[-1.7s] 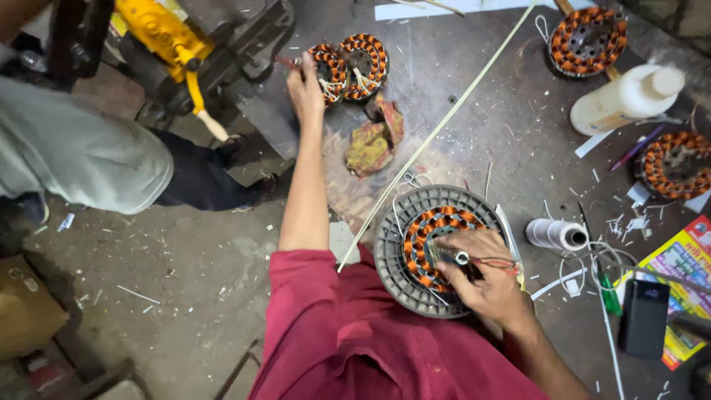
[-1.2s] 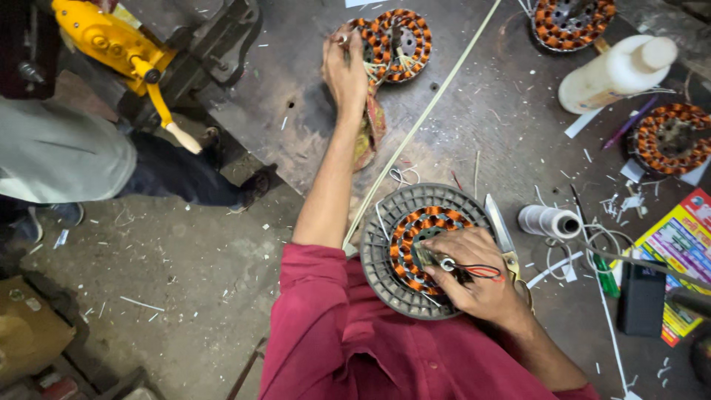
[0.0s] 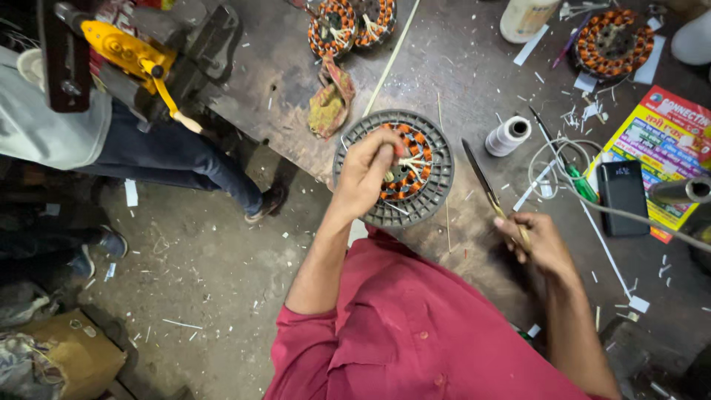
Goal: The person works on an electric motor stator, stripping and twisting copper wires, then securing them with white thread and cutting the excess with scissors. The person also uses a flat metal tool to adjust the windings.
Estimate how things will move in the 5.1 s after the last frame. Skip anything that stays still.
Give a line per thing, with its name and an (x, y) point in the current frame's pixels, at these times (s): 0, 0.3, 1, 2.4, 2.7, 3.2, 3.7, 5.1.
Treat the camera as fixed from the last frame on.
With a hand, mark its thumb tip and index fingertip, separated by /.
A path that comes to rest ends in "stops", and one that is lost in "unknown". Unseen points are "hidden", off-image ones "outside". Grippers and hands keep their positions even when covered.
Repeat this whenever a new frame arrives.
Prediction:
large brass-handled scissors: (494, 203) (476, 218) (445, 223) (433, 183) (439, 191) (434, 175) (443, 163) (443, 159)
left hand: (390, 145)/(399, 154) (375, 132)/(389, 127) (385, 139)/(394, 122) (389, 148)/(389, 146) (389, 143)/(377, 143) (389, 149)/(366, 147) (397, 148)/(381, 143) (394, 146)/(393, 137)
right hand: (496, 221)/(502, 235) (525, 244)/(481, 249) (498, 254)/(457, 257) (430, 223)/(448, 204) (438, 216)/(440, 206) (426, 219)/(452, 194) (436, 197)/(461, 184) (437, 204)/(462, 179)

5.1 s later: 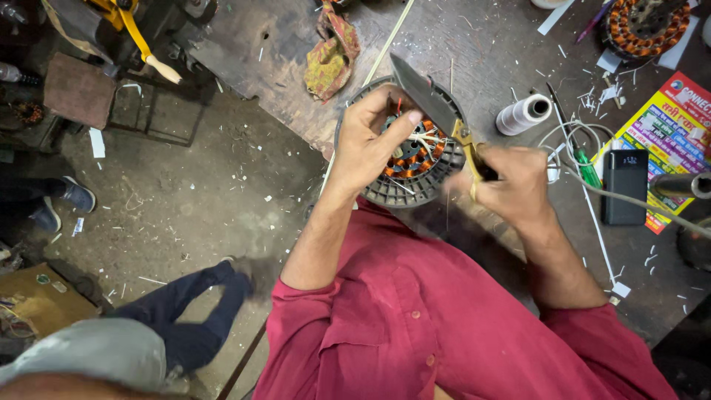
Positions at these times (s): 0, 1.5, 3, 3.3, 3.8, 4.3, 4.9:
copper-wound stator with red and black leads: (408, 140) (410, 148) (403, 143) (407, 143) (413, 146) (409, 148) (405, 167)
large brass-handled scissors: (462, 134) (459, 145) (485, 217) (466, 183) (464, 159) (491, 178) (487, 195)
left hand: (414, 118)/(414, 107) (415, 125)/(416, 115) (413, 133)/(412, 128) (426, 150)/(424, 140) (434, 152)/(437, 143) (431, 145)/(417, 88) (405, 151)/(431, 112)
right hand: (452, 184)/(481, 158) (443, 186)/(474, 158) (463, 249)/(482, 201) (439, 240)/(477, 200) (441, 193)/(479, 171) (485, 222)/(479, 199) (456, 196)/(463, 160)

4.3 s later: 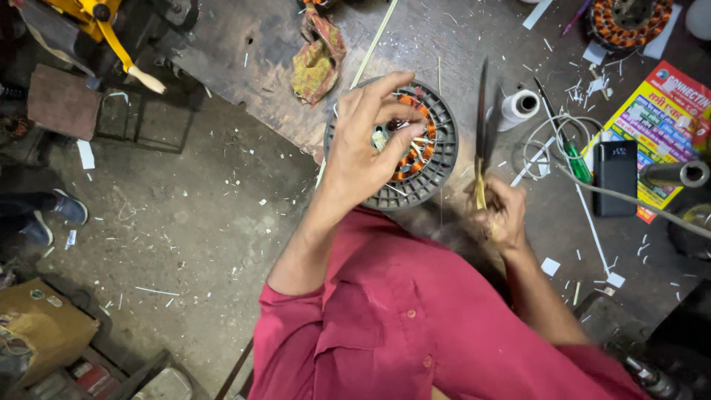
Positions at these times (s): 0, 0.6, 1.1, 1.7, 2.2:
copper-wound stator with red and black leads: (397, 138) (393, 157) (386, 144) (394, 13) hidden
large brass-handled scissors: (480, 169) (476, 187) stops
left hand: (419, 135)/(404, 76) (392, 141)/(417, 100) (292, 94)/(297, 74) (277, 181)/(260, 164) (294, 203)/(279, 188)
right hand: (474, 212)/(469, 191) (445, 186)/(452, 150) (389, 147)/(378, 132) (397, 11)/outside unknown

